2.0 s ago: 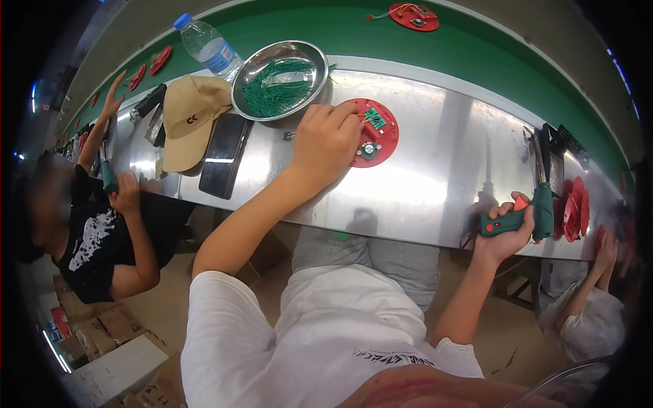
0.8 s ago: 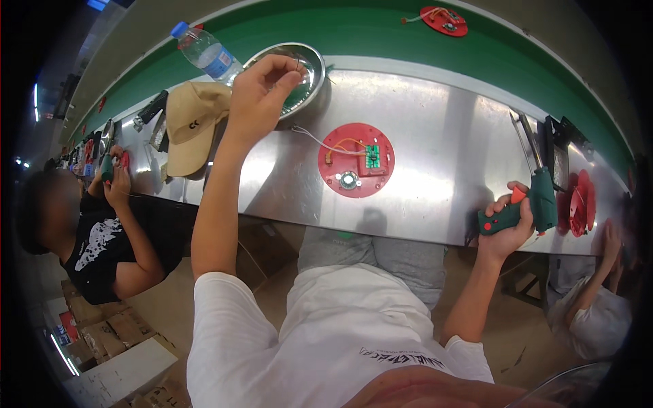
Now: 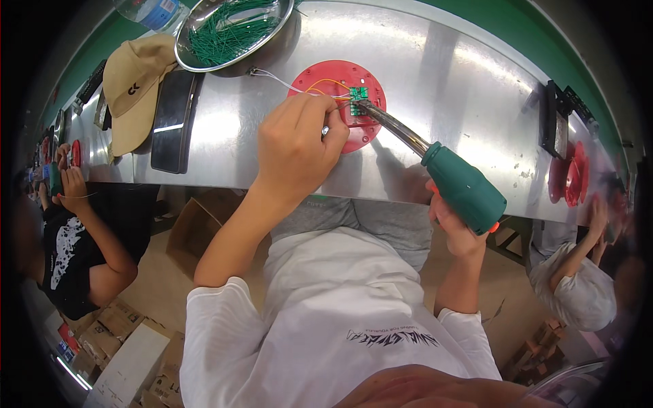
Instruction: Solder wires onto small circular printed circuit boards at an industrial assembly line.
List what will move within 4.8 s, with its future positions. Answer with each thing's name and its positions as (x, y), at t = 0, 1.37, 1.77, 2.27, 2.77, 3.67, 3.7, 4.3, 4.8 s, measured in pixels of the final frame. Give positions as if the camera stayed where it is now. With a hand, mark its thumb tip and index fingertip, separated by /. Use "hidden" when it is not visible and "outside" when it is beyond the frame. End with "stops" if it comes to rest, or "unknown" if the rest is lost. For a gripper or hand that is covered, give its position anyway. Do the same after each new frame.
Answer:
green soldering gun: (461, 186) (470, 192) (467, 190) (478, 189) (473, 186) (513, 166) (514, 165) (517, 167) (520, 171)
left hand: (332, 112)/(329, 108) (325, 122)/(327, 117) (325, 128)/(327, 124) (327, 130)/(325, 128) (329, 132)/(327, 128) (326, 130)/(327, 127) (327, 129)/(326, 126) (329, 123)/(325, 127) (326, 119)/(321, 125)
right hand: (437, 206)/(440, 174) (444, 209)/(439, 175) (443, 208)/(439, 176) (451, 209)/(447, 173) (446, 209)/(443, 170) (493, 181)/(480, 148) (494, 180)/(483, 147) (501, 177)/(483, 154) (503, 178)/(485, 157)

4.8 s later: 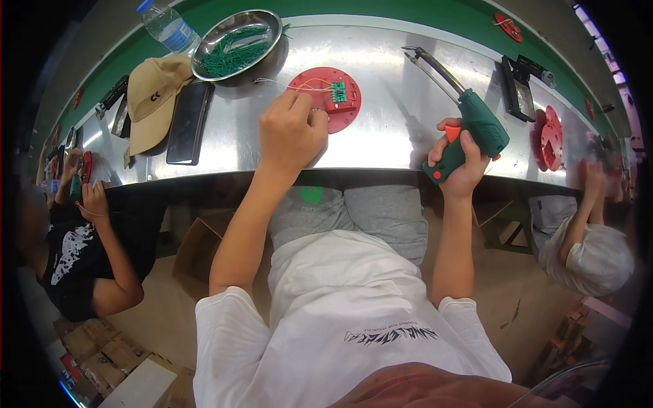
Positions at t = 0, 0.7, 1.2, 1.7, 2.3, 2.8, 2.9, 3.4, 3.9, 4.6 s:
green soldering gun: (482, 122) (512, 147) (476, 27) (483, 34) (480, 32) (489, 35) (484, 32) (483, 32) (478, 27) (456, 58)
red disc with circuit board: (323, 100) (371, 102) outside stops
red disc with circuit board: hidden outside outside outside outside (355, 71) (348, 77) (333, 82) stops
left hand: (313, 111)/(309, 114) (373, 105)/(389, 85) (369, 33)/(364, 14) outside outside (358, 60)/(347, 58) (349, 65)/(338, 66) (324, 47)/(316, 44) (257, 50)/(255, 44) (317, 67)/(317, 60)
right hand: (467, 131)/(449, 121) (501, 141)/(481, 124) (463, 22)/(457, 24) (466, 27)/(459, 28) (463, 26)/(459, 27) (473, 30)/(464, 27) (470, 29)/(461, 27) (470, 29)/(458, 28) (462, 25)/(454, 25) (438, 72)/(430, 52)

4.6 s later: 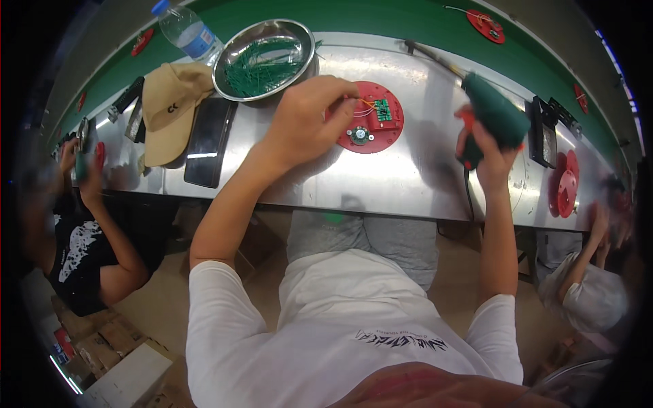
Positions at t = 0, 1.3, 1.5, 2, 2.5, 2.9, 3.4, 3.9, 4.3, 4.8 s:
green soldering gun: (496, 110) (472, 172) (483, 172) (483, 174) (475, 176) (472, 176) (488, 170) (530, 154) (529, 157) (535, 172)
red disc with circuit board: (366, 117) (366, 117) (366, 117) (366, 117) (366, 117) (366, 117) (366, 117) (366, 117) (369, 118) (434, 85)
short green wire: (360, 100) (372, 113) (371, 113) (373, 112) (377, 112) (376, 112) (376, 112) (375, 112) hidden hidden
left hand: (352, 102)/(353, 94) (362, 125)/(355, 126) (362, 126)/(355, 127) (363, 125)/(358, 126) (365, 124)/(370, 115) (366, 126)/(369, 119) (367, 127)/(368, 121) (366, 126)/(370, 119) (368, 128)/(371, 100) (412, 107)/(445, 83)
right hand: (476, 123)/(470, 97) (454, 191)/(451, 165) (460, 189)/(457, 160) (462, 190)/(461, 159) (457, 192)/(456, 162) (453, 194)/(451, 163) (471, 186)/(466, 158) (523, 159)/(507, 150) (521, 160)/(506, 152) (525, 169)/(512, 160)

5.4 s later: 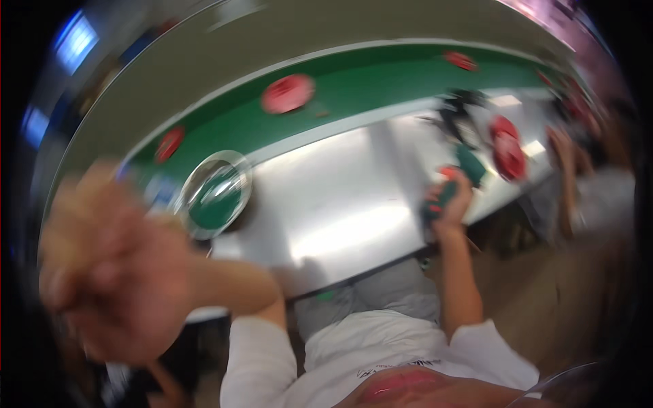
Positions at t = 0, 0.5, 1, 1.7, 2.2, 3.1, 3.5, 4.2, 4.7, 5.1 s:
green soldering gun: (467, 166) (473, 155) (472, 157) (470, 161) (475, 168) (481, 152) (482, 146) (484, 157) (488, 162) (486, 162)
red disc with circuit board: (169, 144) (169, 144) (169, 144) (169, 144) (169, 144) (169, 144) (169, 144) (169, 144) (299, 102) (300, 113)
left hand: (74, 332)/(73, 306) outside outside/(193, 401) (165, 352)/(151, 323) (183, 313)/(161, 283) (273, 216)/(238, 195) (328, 158)/(300, 127) (290, 66)/(278, 64) (296, 103)/(282, 92) (301, 111)/(290, 108)
right hand: (457, 171)/(444, 172) (466, 168)/(449, 167) (465, 166)/(448, 166) (470, 168)/(453, 168) (471, 173)/(453, 174) (474, 162)/(453, 164) (481, 151)/(463, 151) (479, 163)/(464, 161) stops

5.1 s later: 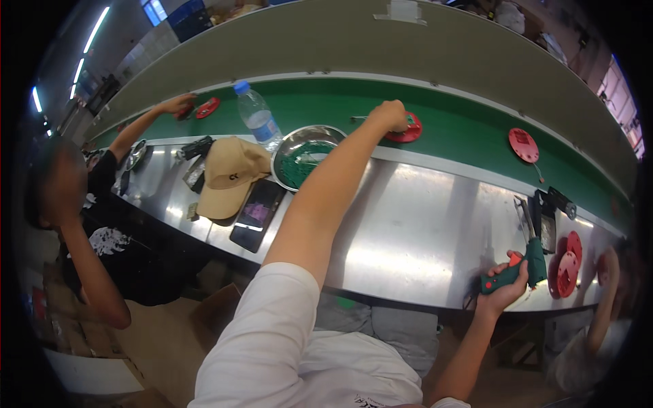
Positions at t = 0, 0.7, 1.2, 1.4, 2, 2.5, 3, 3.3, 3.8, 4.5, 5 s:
green soldering gun: (535, 261) (535, 263) (533, 264) (534, 264) (534, 263) (532, 263) (505, 270) (435, 293) (436, 280) (452, 278) (442, 283)
red disc with circuit board: (403, 126) (398, 206) (373, 215) stops
short green wire: hidden hidden hidden hidden hidden (319, 154) (363, 199) (372, 212) stops
left hand: (405, 126)/(396, 119) (413, 196)/(406, 190) (334, 163)/(336, 159) (324, 145)/(326, 139) (322, 168)/(322, 166) (318, 156)/(316, 152) (354, 196)/(353, 194) (364, 211)/(361, 209) (369, 211)/(365, 209) (367, 209)/(366, 207) (363, 210)/(370, 207)
right hand: (527, 261)/(514, 251) (526, 264)/(514, 254) (526, 264)/(514, 254) (526, 264)/(513, 254) (526, 263)/(514, 253) (525, 265)/(515, 254) (491, 276)/(489, 260) (418, 301)/(425, 281) (420, 293)/(420, 279) (431, 292)/(436, 267) (422, 296)/(427, 274)

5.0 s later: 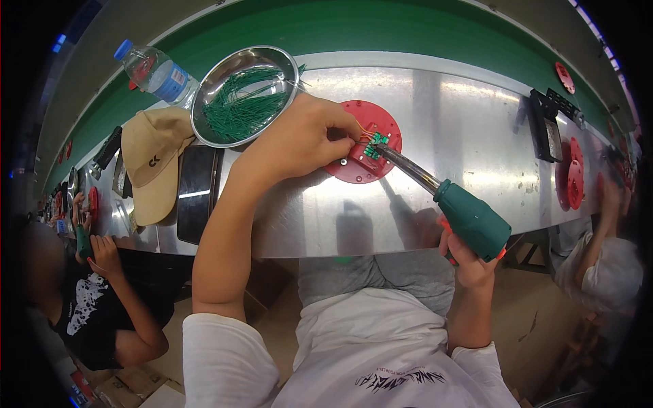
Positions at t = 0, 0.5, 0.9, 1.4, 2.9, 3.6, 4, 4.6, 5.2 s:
green soldering gun: (471, 218) (470, 212) (469, 210) (507, 202) (537, 194) (539, 190) (538, 191) stops
red disc with circuit board: (360, 142) (360, 142) (360, 142) (360, 142) (367, 214) (434, 6) stops
right hand: (451, 238)/(451, 209) (449, 233)/(448, 208) (450, 232)/(448, 204) (484, 218)/(476, 183) (531, 196)/(513, 179) (533, 193)/(513, 176) (531, 192)/(512, 176) (526, 187)/(510, 171) (541, 209)/(511, 173)

